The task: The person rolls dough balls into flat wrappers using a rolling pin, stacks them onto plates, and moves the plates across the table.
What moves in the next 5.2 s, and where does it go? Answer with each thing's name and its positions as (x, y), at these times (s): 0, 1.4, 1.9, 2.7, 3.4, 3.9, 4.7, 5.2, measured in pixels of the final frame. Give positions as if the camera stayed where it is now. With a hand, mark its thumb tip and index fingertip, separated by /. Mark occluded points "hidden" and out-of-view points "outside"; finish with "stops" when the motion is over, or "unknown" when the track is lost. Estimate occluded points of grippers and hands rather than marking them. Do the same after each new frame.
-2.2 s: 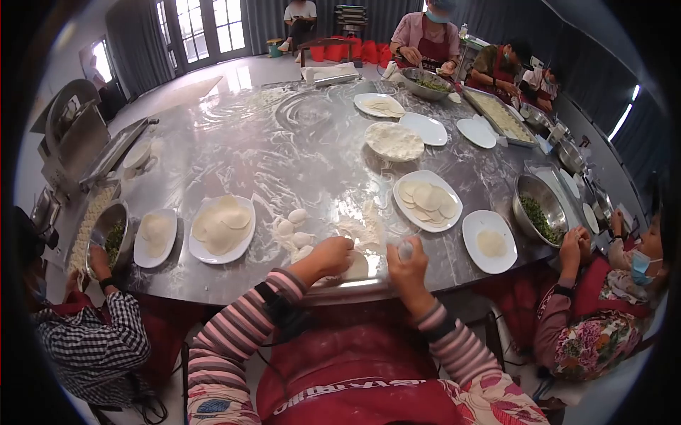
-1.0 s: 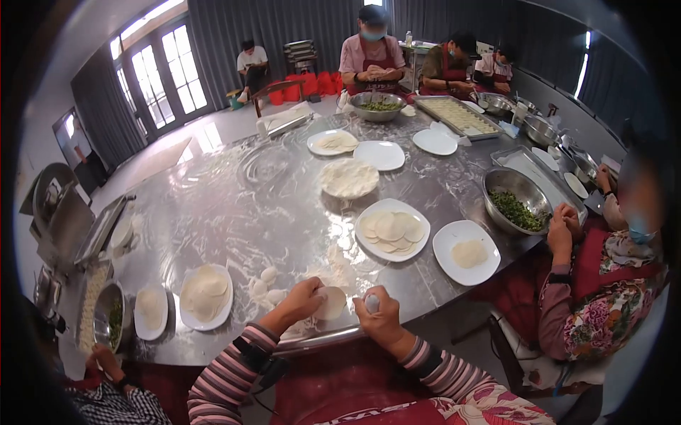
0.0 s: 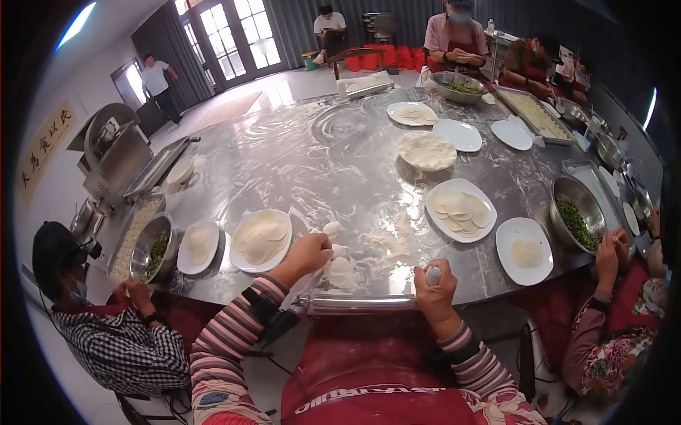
steel rolling pin with upright handle: (367, 304) (378, 284) (381, 292) (380, 281) (379, 296) (380, 290) (379, 298) (390, 300)
piece of white dough: (322, 260) (377, 270) (380, 272) (388, 266) (386, 279) (387, 274) (379, 279) (471, 211)
left hand: (332, 253)/(328, 252) (381, 269)/(379, 266) (378, 270)/(376, 267) (384, 266)/(381, 264) (375, 276)/(376, 274) (380, 273)/(380, 269) (376, 278)/(373, 275) (442, 199)/(440, 199)
right hand: (417, 268)/(428, 269) (409, 236)/(418, 235) (414, 251)/(424, 249) (407, 233)/(418, 230) (415, 254)/(425, 252) (412, 245)/(423, 243) (415, 260)/(428, 256) (418, 272)/(429, 268)

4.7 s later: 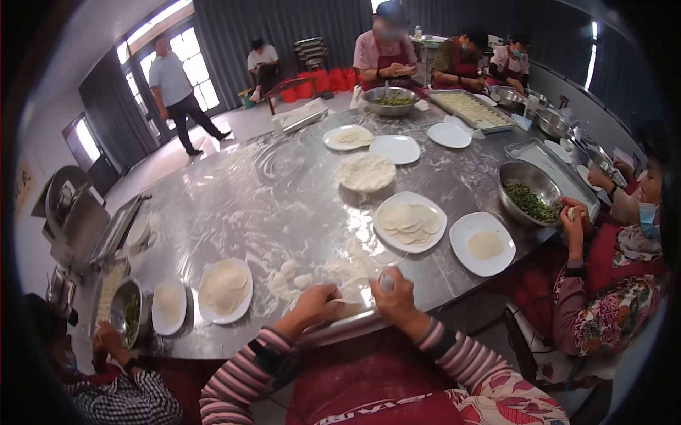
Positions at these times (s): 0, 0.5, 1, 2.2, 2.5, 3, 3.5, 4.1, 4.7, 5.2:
steel rolling pin with upright handle: (346, 324) (355, 324) (343, 330) (340, 311) (346, 320) (342, 312) (341, 310) (347, 329) (346, 325) (345, 320)
piece of white dough: (345, 305) (418, 220) stops
piece of white dough: (303, 282) (305, 282) (307, 282) (339, 298) (339, 305) (342, 297) (346, 292) (347, 307) (350, 304) (353, 303)
left hand: (339, 305)/(336, 303) (385, 217)/(384, 218) (310, 282)/(310, 276) (338, 299)/(337, 296) (335, 303)/(335, 302) (338, 297)/(338, 296) (344, 295)/(341, 294) (338, 304)/(338, 299) (339, 304)/(340, 302) (345, 303)/(344, 301)
right hand: (371, 281)/(383, 275) (376, 292)/(386, 286) (374, 291)/(386, 287) (357, 259)/(365, 255) (367, 272)/(375, 268) (358, 260)/(367, 256) (357, 258)/(366, 252) (374, 284)/(384, 279) (371, 277)/(380, 273) (369, 272)/(378, 269)

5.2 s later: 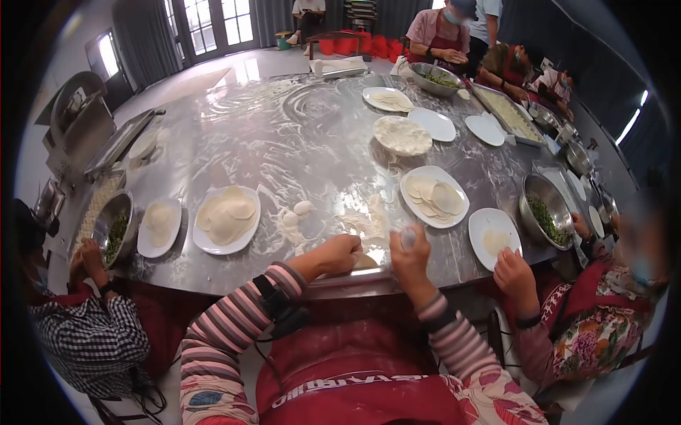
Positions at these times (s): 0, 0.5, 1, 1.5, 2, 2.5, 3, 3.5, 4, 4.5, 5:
steel rolling pin with upright handle: (356, 277) (357, 274) (359, 289) (365, 288) (345, 287) (352, 290) (354, 266) (358, 266) (358, 268) (357, 267) (356, 274)
piece of white dough: (362, 261) (360, 260) (362, 256) (437, 190) stops
piece of white dough: (302, 207) (302, 207) (302, 207) (302, 207) (302, 207) (344, 239) (355, 250) (355, 251) (357, 252) (355, 253) (357, 260)
left hand: (357, 259)/(355, 257) (352, 261)/(353, 257) (366, 247)/(369, 243) (403, 182)/(397, 181) (295, 200)/(294, 197) (349, 244)/(349, 232) (356, 252)/(355, 247) (359, 250)/(356, 248) (358, 252)/(355, 251) stops
right hand: (394, 233)/(404, 232) (393, 229)/(403, 226) (397, 258)/(409, 257) (396, 258)/(408, 256) (398, 254)/(410, 256) (399, 256)/(409, 258) (385, 215)/(395, 216) (386, 215)/(396, 215) (390, 220)/(400, 219) (387, 219)/(399, 216) (391, 230)/(400, 228)

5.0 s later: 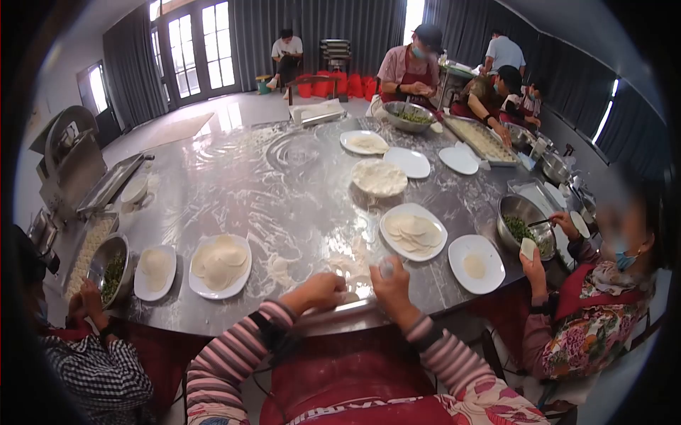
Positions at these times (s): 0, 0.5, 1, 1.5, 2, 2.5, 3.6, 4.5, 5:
steel rolling pin with upright handle: (345, 310) (348, 316) (345, 322) (345, 323) (343, 321) (343, 321) (346, 324) (342, 328) (343, 309)
piece of white dough: (345, 297) (346, 300) (343, 301) (343, 303) (345, 304) (344, 305) (408, 227) stops
piece of white dough: (278, 266) (278, 266) (278, 266) (278, 266) (278, 266) (278, 266) hidden (333, 284) (339, 294)
left hand: (342, 294)/(340, 291) (344, 295)/(340, 293) (338, 299)/(335, 296) (339, 298)/(336, 294) (340, 293)/(339, 291) (340, 294)/(340, 291) (357, 225)/(353, 228) (338, 282)/(336, 278) (339, 289)/(338, 288)
right hand: (373, 268)/(381, 266) (377, 275)/(387, 270) (378, 281)/(389, 278) (381, 289)/(392, 288) (380, 282)/(390, 280) (380, 286)/(391, 285) (381, 296)/(393, 289) (383, 299)/(392, 299) (373, 266)/(382, 266)

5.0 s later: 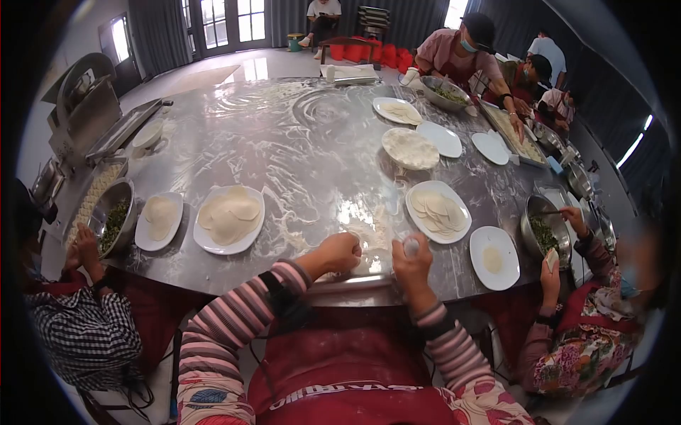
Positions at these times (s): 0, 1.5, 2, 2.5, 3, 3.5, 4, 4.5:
steel rolling pin with upright handle: (358, 283) (356, 285) (357, 282) (357, 278) (357, 275) (356, 272) (353, 267) (366, 297)
piece of white dough: (354, 266) (361, 271) (362, 267) (363, 262) (365, 258) (365, 255) (358, 252) (383, 253)
left hand: (355, 260)/(354, 258) (358, 266)/(355, 265) (359, 265)/(356, 263) (357, 265)/(355, 262) (356, 259)/(358, 258) (358, 257)/(357, 254) (350, 253)/(349, 252) (400, 239)/(398, 237)
right hand: (396, 241)/(406, 242) (396, 244)/(408, 243) (395, 236)/(406, 235) (395, 230)/(405, 229) (390, 225)/(402, 225) (390, 224)/(401, 223) (389, 219)/(397, 219) (402, 274)/(414, 271)

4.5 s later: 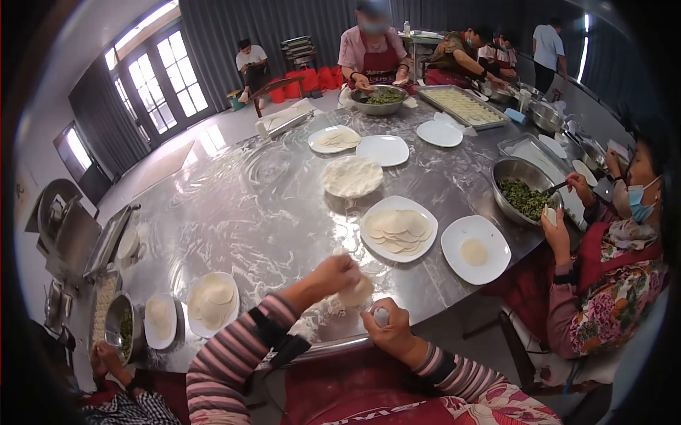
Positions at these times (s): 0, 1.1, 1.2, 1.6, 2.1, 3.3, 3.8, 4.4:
steel rolling pin with upright handle: (334, 346) (318, 340) (318, 341) (319, 349) (318, 343) (328, 334) (315, 318) (315, 316)
piece of white dough: (355, 290) (397, 228) stops
left hand: (358, 276)/(357, 275) (299, 239)/(294, 217) (282, 239)/(279, 222) (266, 318)/(267, 313) (315, 281)/(321, 278) (323, 309)/(319, 301) (297, 349)/(286, 330) (285, 356)/(274, 333)
right hand: (364, 314)/(374, 308) (359, 306)/(369, 302) (359, 303)/(369, 300) (361, 308)/(371, 305) (359, 303)/(369, 301) (353, 294)/(363, 288) (397, 300)/(408, 294) (398, 295)/(406, 291)

